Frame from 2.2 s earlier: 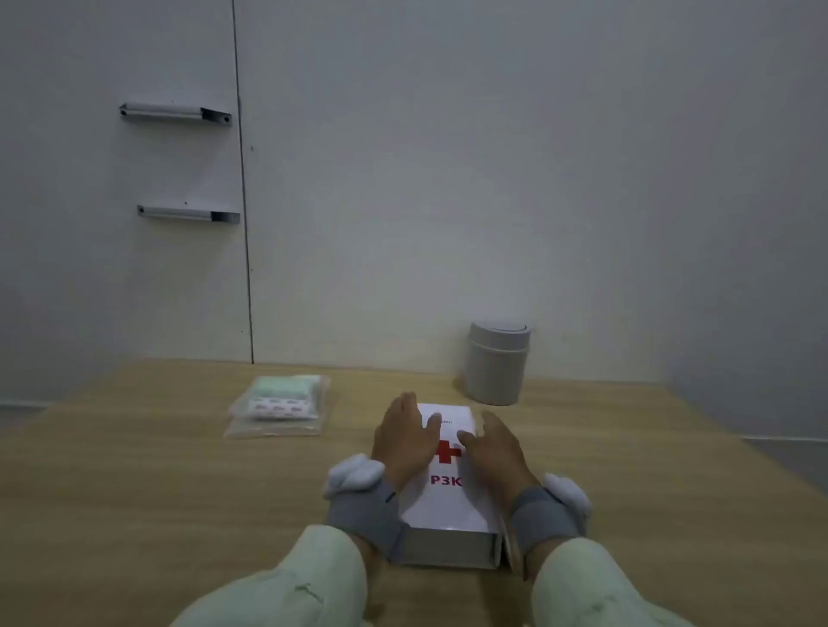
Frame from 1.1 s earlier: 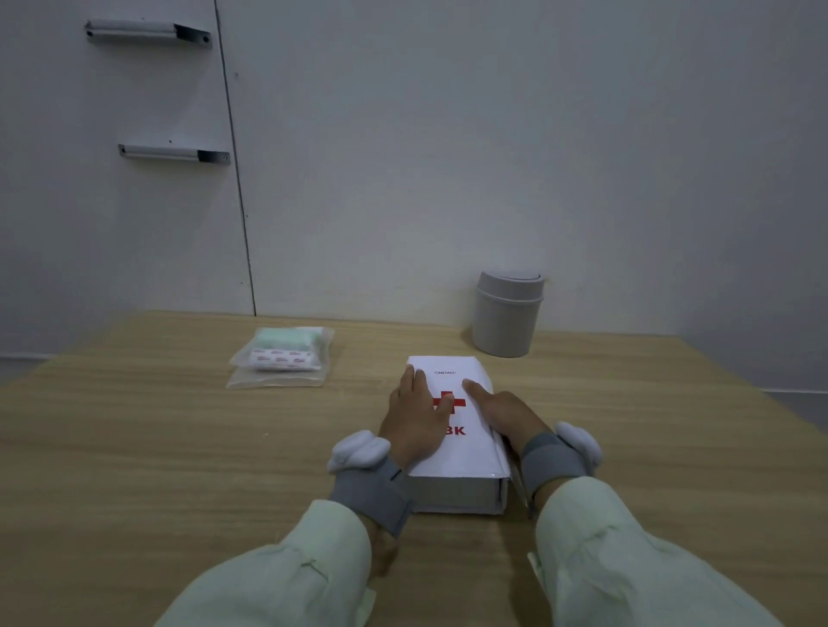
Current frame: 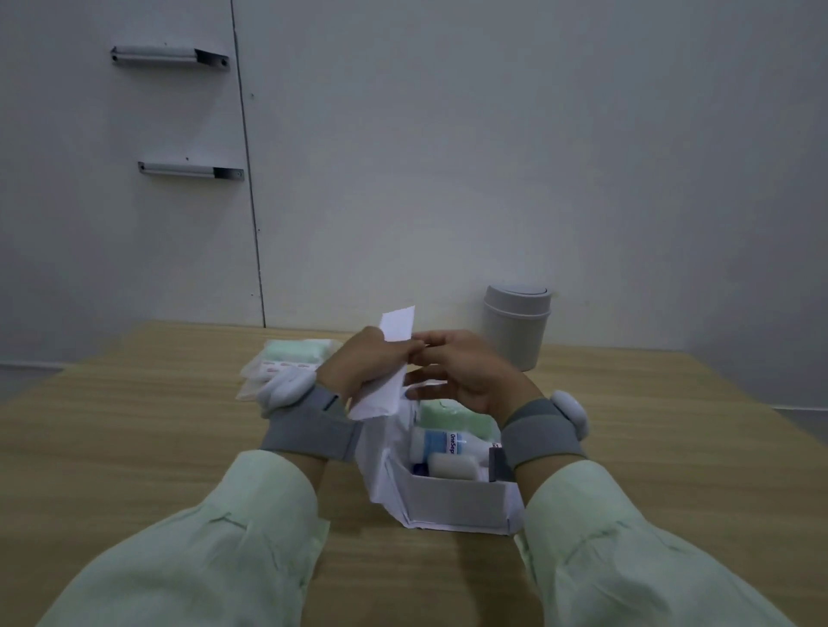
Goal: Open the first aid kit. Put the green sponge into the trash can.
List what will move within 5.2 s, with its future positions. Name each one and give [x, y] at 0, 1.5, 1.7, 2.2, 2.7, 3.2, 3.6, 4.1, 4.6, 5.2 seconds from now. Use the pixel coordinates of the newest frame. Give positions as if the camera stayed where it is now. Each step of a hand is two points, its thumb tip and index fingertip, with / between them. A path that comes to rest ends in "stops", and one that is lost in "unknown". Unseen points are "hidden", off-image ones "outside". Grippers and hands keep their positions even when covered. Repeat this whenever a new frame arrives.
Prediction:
white first aid kit box: [433, 459] [454, 478] stops
green sponge with white label: [455, 416] [461, 411] [464, 410] [490, 334] [549, 266] [562, 259] [541, 266] [525, 276] hidden hidden
left hand: [422, 339]/[405, 353] [459, 418]/[446, 404] [460, 414]/[446, 391] [488, 361]/[464, 337] [513, 310]/[490, 286] [529, 313]/[505, 287] [525, 312]/[496, 273] [527, 310]/[491, 275] [523, 309]/[487, 267] [483, 337]/[477, 331]
right hand: [412, 362]/[398, 352] [477, 389]/[492, 399] [480, 383]/[488, 402] [492, 315]/[511, 299] [548, 260]/[569, 245] [562, 253]/[583, 237] [534, 268]/[546, 246] [522, 276]/[527, 268] [521, 286]/[525, 298] [508, 318]/[503, 299]

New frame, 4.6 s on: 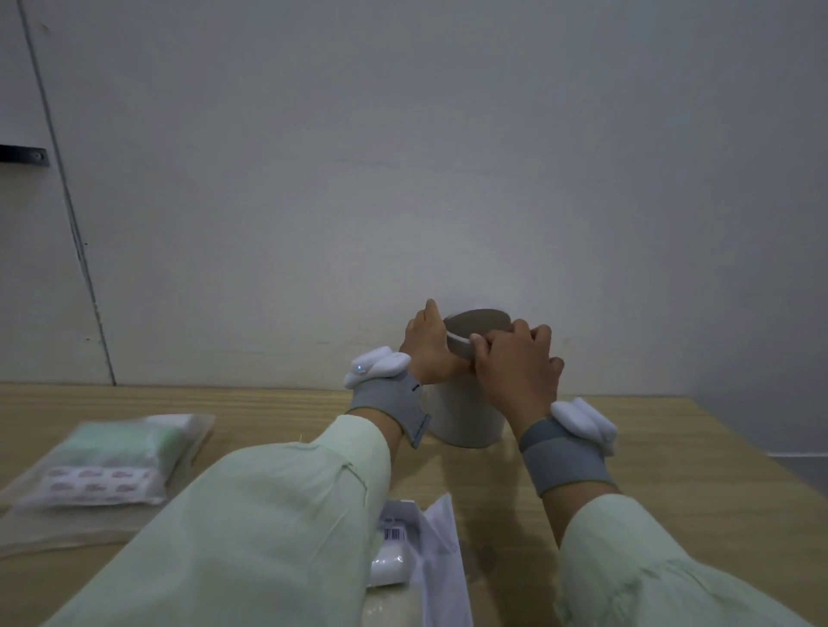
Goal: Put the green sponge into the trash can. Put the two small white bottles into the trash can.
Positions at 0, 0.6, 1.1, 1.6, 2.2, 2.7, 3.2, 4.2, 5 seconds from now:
small white bottle: [391, 562] [391, 562] [379, 555] [394, 478] [484, 359] [493, 325] hidden hidden hidden
small white bottle: [357, 517] [357, 517] [357, 517] [357, 517] [357, 517] [357, 517] [357, 517] [357, 517] [375, 506]
left hand: [481, 361]/[431, 296] [416, 423]/[408, 408] [367, 575]/[365, 543] [387, 487]/[380, 487] [439, 405]/[432, 368] [463, 376]/[460, 324] [456, 380]/[462, 323] [350, 483]/[364, 475] [373, 515]/[353, 490]
right hand: [477, 330]/[483, 343] [452, 398]/[446, 363] [386, 552]/[387, 521] [375, 456]/[402, 433] [495, 360]/[496, 338] [499, 327]/[494, 309] [485, 344]/[491, 331] [419, 461]/[409, 454] [380, 498]/[390, 490]

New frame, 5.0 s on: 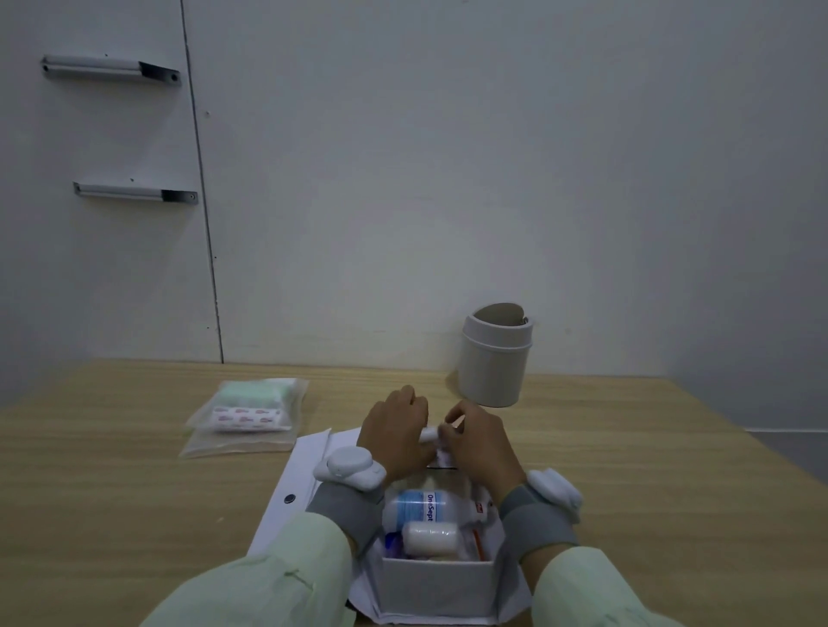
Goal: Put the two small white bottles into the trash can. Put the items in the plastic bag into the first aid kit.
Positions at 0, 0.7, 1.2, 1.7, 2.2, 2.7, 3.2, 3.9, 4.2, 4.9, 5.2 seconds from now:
small white bottle: [432, 434] [493, 349] [519, 311] [500, 323] hidden hidden hidden hidden hidden hidden hidden
left hand: [437, 430]/[422, 417] [465, 378]/[461, 362] [496, 346]/[492, 314] [489, 351]/[488, 334] [490, 357]/[490, 340] [494, 339]/[489, 318] [482, 362]/[475, 316] [378, 429]/[367, 405] [335, 437]/[326, 414] [242, 413]/[233, 390] [242, 415]/[222, 390]
right hand: [441, 419]/[445, 417] [496, 344]/[500, 334] [519, 309]/[523, 298] [508, 312]/[513, 321] [500, 316]/[507, 329] [506, 331]/[503, 304] [510, 336]/[511, 300] [465, 419]/[475, 387] [411, 421]/[419, 382] [283, 399]/[305, 371] [276, 401]/[304, 385]

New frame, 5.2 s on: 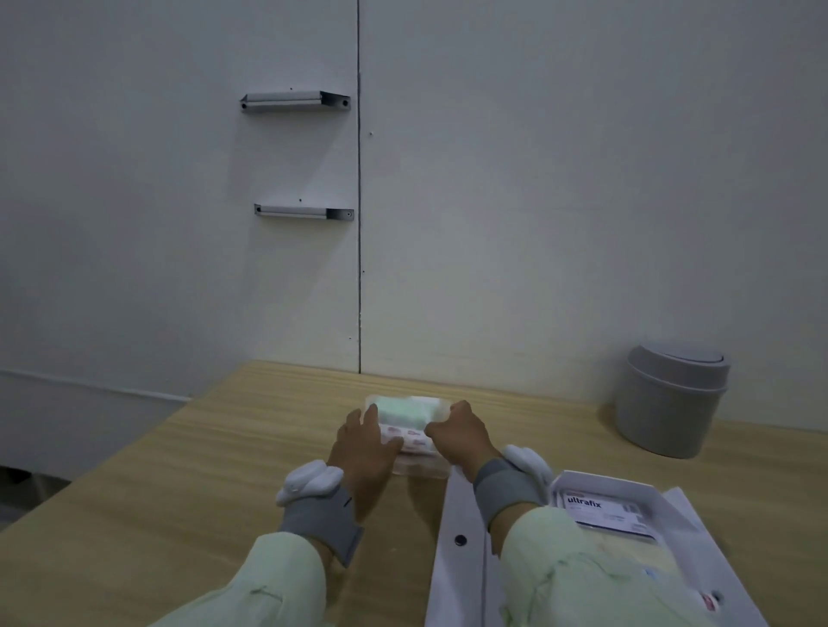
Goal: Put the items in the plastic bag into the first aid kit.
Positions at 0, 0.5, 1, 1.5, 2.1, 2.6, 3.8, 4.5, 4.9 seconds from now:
translucent plastic bag: [406, 433] [408, 433] [448, 439] [518, 415] [556, 419] [556, 417] [551, 413] [565, 421] [514, 409]
small white gauze roll: hidden hidden hidden hidden [522, 410] [537, 426] [508, 401] [555, 435] [590, 418]
pale green roll: [405, 412] [404, 412] [434, 385] [466, 408] [491, 423] [489, 408] [477, 380] [515, 371] [457, 380]
white and red plaster pack: [408, 440] [401, 441] [426, 416] [439, 397] [454, 407] [450, 398] [442, 379] [487, 358] [426, 379]
left hand: [398, 435]/[376, 406] [397, 449]/[379, 423] [444, 430]/[426, 386] [470, 410]/[447, 392] [493, 427]/[487, 407] [497, 414]/[485, 380] [486, 398]/[474, 380] [523, 396]/[494, 370] [478, 398]/[441, 386]
right hand: [432, 425]/[454, 409] [399, 416]/[407, 426] [420, 405]/[435, 398] [570, 401]/[603, 370] [664, 403]/[668, 411] [660, 395]/[626, 402] [708, 393]/[616, 369] [792, 454]/[744, 454] [601, 426]/[599, 412]

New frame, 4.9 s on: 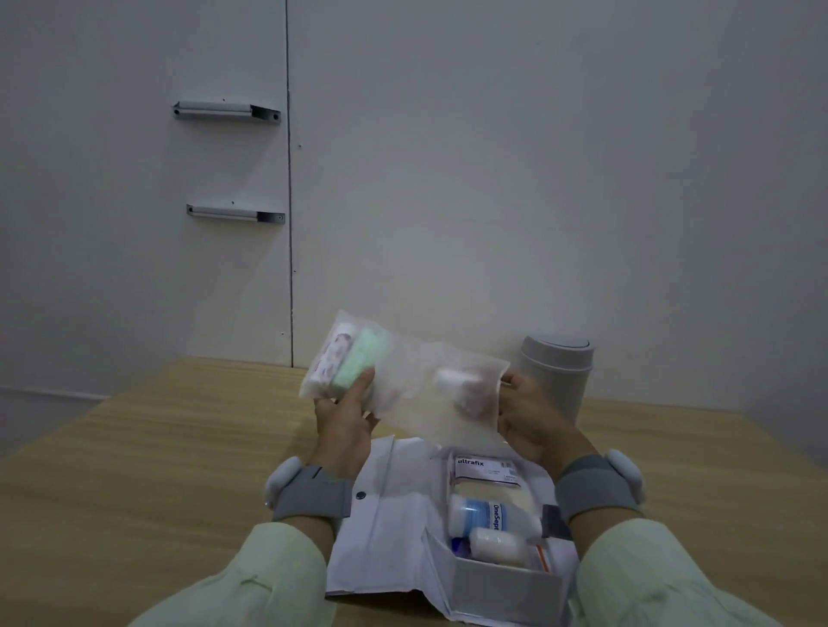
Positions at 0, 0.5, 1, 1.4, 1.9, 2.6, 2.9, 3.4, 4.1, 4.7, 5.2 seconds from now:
translucent plastic bag: [408, 381] [401, 386] [382, 385] [393, 385] [404, 384] [423, 388] [430, 390] [425, 397] [427, 395] [426, 391] [389, 382]
small white gauze roll: [458, 381] [519, 393] [511, 437] [480, 456] [478, 452] hidden hidden hidden hidden [482, 462] [482, 462]
pale green roll: [364, 359] [349, 368] [331, 374] [346, 374] [354, 373] [382, 361] [397, 366] [395, 378] [425, 402] [421, 398] [492, 388]
white and red plaster pack: [333, 357] [320, 366] [301, 375] [315, 377] [323, 375] [341, 350] [350, 347] [347, 358] [346, 382] [349, 382] [318, 390]
left hand: [376, 371]/[350, 365] [367, 375]/[345, 371] [348, 376]/[328, 378] [360, 377]/[344, 378] [368, 375]/[353, 377] [362, 365]/[368, 359] [362, 364]/[374, 362] [356, 368]/[359, 369] [382, 371]/[388, 374] [397, 377]/[396, 368] [364, 378]/[360, 370]
right hand: [467, 388]/[463, 376] [518, 391]/[520, 383] [513, 440]/[517, 434] [490, 456]/[485, 446] [497, 440]/[492, 448] [490, 414]/[476, 389] [484, 401]/[473, 382] [480, 395]/[467, 376] [494, 393]/[469, 392] [445, 408]/[453, 400] [524, 389]/[515, 376]

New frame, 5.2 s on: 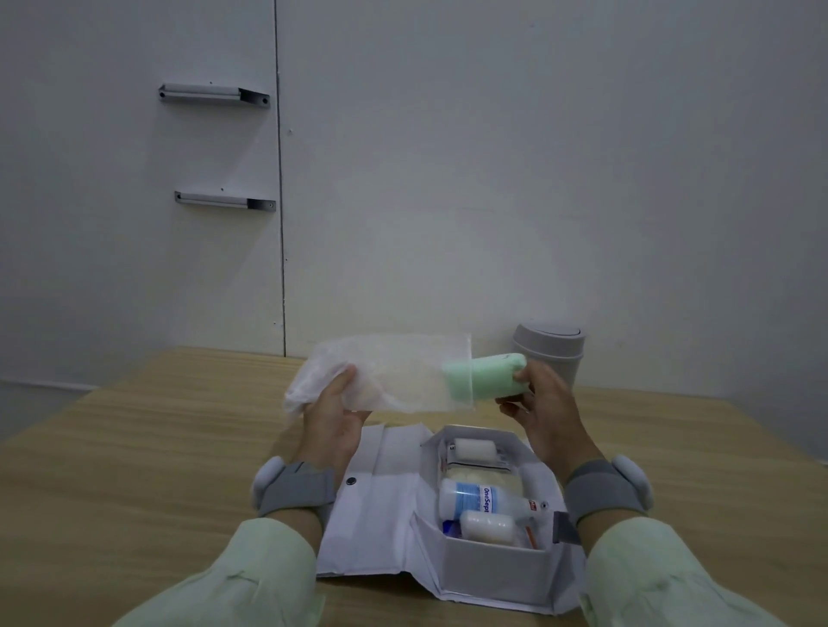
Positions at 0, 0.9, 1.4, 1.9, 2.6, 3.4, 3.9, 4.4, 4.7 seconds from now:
translucent plastic bag: [383, 372] [366, 372] [374, 372] [402, 376] [422, 366] [418, 360] [408, 351] [399, 355] [398, 351]
pale green roll: [485, 378] [484, 454] stops
white and red plaster pack: [312, 380] [289, 388] [299, 387] [322, 367] [330, 323] [355, 331] [404, 377] [418, 384] [420, 383]
left hand: [358, 368]/[354, 361] [337, 367]/[336, 364] [347, 369]/[343, 364] [375, 371]/[370, 352] [305, 316]/[343, 307] [315, 310]/[344, 302] [355, 331]/[371, 319] [400, 372]/[404, 372] [401, 372]/[407, 367]
right hand: [517, 379]/[508, 366] [504, 469]/[501, 436] [492, 457]/[477, 436] [485, 376]/[478, 362] [487, 389]/[483, 372] [483, 386]/[478, 373] [493, 373]/[477, 371] [467, 378]/[461, 381] [441, 400]/[449, 385]

